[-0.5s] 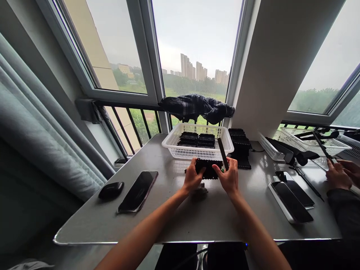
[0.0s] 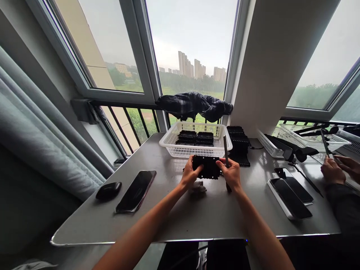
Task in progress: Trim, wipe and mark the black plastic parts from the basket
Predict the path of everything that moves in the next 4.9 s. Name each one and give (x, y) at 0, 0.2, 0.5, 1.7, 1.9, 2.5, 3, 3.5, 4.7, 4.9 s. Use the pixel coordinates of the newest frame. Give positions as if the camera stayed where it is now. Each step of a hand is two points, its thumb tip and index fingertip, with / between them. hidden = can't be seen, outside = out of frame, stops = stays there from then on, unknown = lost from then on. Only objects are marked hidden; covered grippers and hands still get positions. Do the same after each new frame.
black plastic part: (206, 167) (205, 168) (207, 167) (201, 163) (201, 164) (201, 164) (199, 163) (198, 163) (201, 165) (202, 165)
metal file with yellow and black handle: (227, 164) (224, 164) (227, 163) (219, 164) (212, 167) (213, 168) (216, 168) (217, 167) (224, 172) (224, 171)
right hand: (217, 161)/(217, 160) (213, 163)/(214, 163) (216, 161)/(216, 161) (218, 160)/(216, 171) (209, 166)/(212, 177) (210, 165)/(215, 176) (211, 165)/(214, 176) (213, 164)/(216, 175) (210, 168)/(208, 163) (211, 169)/(210, 162)

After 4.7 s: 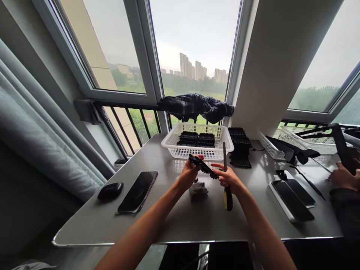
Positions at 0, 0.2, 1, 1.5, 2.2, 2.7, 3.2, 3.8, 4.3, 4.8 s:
black plastic part: (204, 167) (204, 167) (212, 164) (209, 162) (205, 160) (204, 158) (205, 158) (202, 160) (200, 158) (197, 158)
metal file with yellow and black handle: (226, 174) (227, 173) (233, 168) (229, 166) (220, 175) (222, 174) (222, 174) (225, 172) (225, 171) (228, 171)
right hand: (213, 170)/(210, 165) (214, 171)/(212, 164) (219, 163)/(224, 167) (224, 160)/(227, 174) (211, 169)/(218, 181) (212, 170)/(219, 182) (212, 170)/(218, 180) (216, 166)/(221, 178) stops

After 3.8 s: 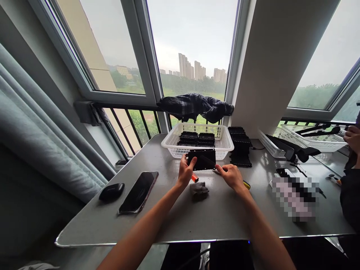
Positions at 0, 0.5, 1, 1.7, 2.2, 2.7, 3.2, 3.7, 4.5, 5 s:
black plastic part: (201, 159) (199, 158) (197, 157) (207, 164) (208, 160) (212, 163) (206, 169) (205, 168) (200, 164) (200, 165)
left hand: (197, 156)/(194, 154) (194, 155)/(191, 153) (192, 155)/(189, 154) (203, 161)/(200, 158) (205, 164)/(199, 161) (216, 176)/(214, 175) (211, 173)/(195, 151) (204, 167)/(187, 159) (200, 164)/(184, 157) (201, 165)/(186, 158)
right hand: (216, 165)/(221, 177) (217, 165)/(221, 176) (218, 164)/(222, 175) (216, 165)/(225, 172) (214, 166)/(216, 162) (212, 169)/(213, 159) (210, 174)/(206, 169) (218, 163)/(220, 174) (215, 168)/(225, 175) (214, 168)/(224, 175)

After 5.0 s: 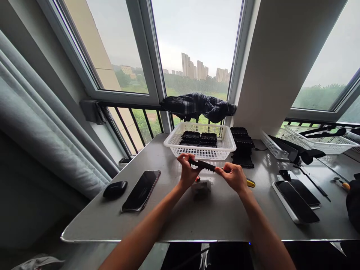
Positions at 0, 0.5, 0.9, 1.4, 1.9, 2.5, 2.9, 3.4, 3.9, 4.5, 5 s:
black plastic part: (202, 165) (204, 166) (204, 166) (204, 165) (201, 164) (204, 167) (203, 165) (205, 167) (208, 167) (209, 163) (210, 160)
metal file with yellow and black handle: (226, 173) (225, 172) (226, 171) (228, 170) (227, 171) (225, 173) (227, 170) (228, 168) (225, 168) (227, 167) (229, 165)
left hand: (203, 165)/(189, 158) (204, 167)/(191, 159) (203, 165)/(189, 158) (203, 166)/(190, 158) (202, 164)/(188, 157) (204, 167)/(191, 160) (203, 165)/(190, 159) (205, 167)/(192, 162) (209, 169)/(198, 162) (205, 163)/(199, 155) (206, 165)/(198, 154)
right hand: (216, 168)/(226, 175) (216, 168)/(226, 175) (218, 167)/(228, 174) (219, 166)/(226, 173) (218, 167)/(227, 174) (216, 169)/(225, 175) (219, 167)/(227, 174) (218, 168)/(220, 169) (216, 170)/(217, 171) (217, 168)/(219, 165) (220, 164)/(224, 156)

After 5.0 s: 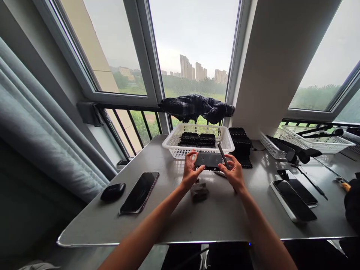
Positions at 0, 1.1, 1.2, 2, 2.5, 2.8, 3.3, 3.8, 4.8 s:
black plastic part: (209, 161) (205, 166) (206, 168) (206, 168) (206, 168) (202, 165) (199, 163) (197, 162) (208, 168)
metal file with yellow and black handle: (227, 166) (226, 173) (226, 173) (226, 173) (227, 172) (230, 172) (231, 170) (232, 171) (225, 169)
left hand: (205, 166)/(196, 155) (205, 167)/(200, 164) (206, 168)/(201, 166) (204, 169)/(202, 167) (205, 168)/(201, 166) (202, 167)/(197, 163) (200, 166)/(194, 162) (199, 166)/(194, 161) (206, 167)/(203, 165)
right hand: (218, 165)/(222, 157) (217, 168)/(224, 176) (216, 168)/(223, 177) (217, 168)/(224, 177) (217, 168)/(224, 176) (220, 166)/(227, 176) (222, 165)/(229, 175) (222, 165)/(228, 175) (216, 168)/(217, 169)

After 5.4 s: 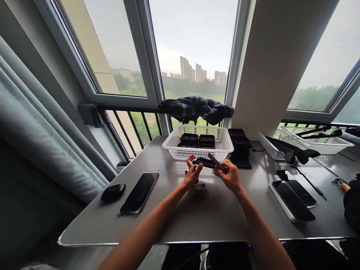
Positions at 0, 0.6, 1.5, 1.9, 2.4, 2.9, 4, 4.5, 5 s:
black plastic part: (206, 164) (194, 163) (187, 163) (189, 163) (188, 163) (187, 162) (199, 170) stops
metal file with yellow and black handle: (225, 170) (222, 169) (222, 185) stops
small grey wiping cloth: (198, 190) (198, 190) (198, 190) (198, 190) (198, 190) (199, 186) (208, 160) stops
left hand: (202, 164)/(198, 160) (187, 157)/(189, 154) (177, 153)/(188, 150) (179, 154)/(192, 150) (179, 154)/(191, 150) (177, 153)/(189, 149) (192, 158)/(203, 155) stops
right hand: (214, 169)/(215, 170) (215, 168)/(222, 169) (212, 181)/(215, 179) (212, 180)/(214, 179) (204, 181)/(203, 180) (204, 187)/(200, 185) (213, 167)/(209, 157) stops

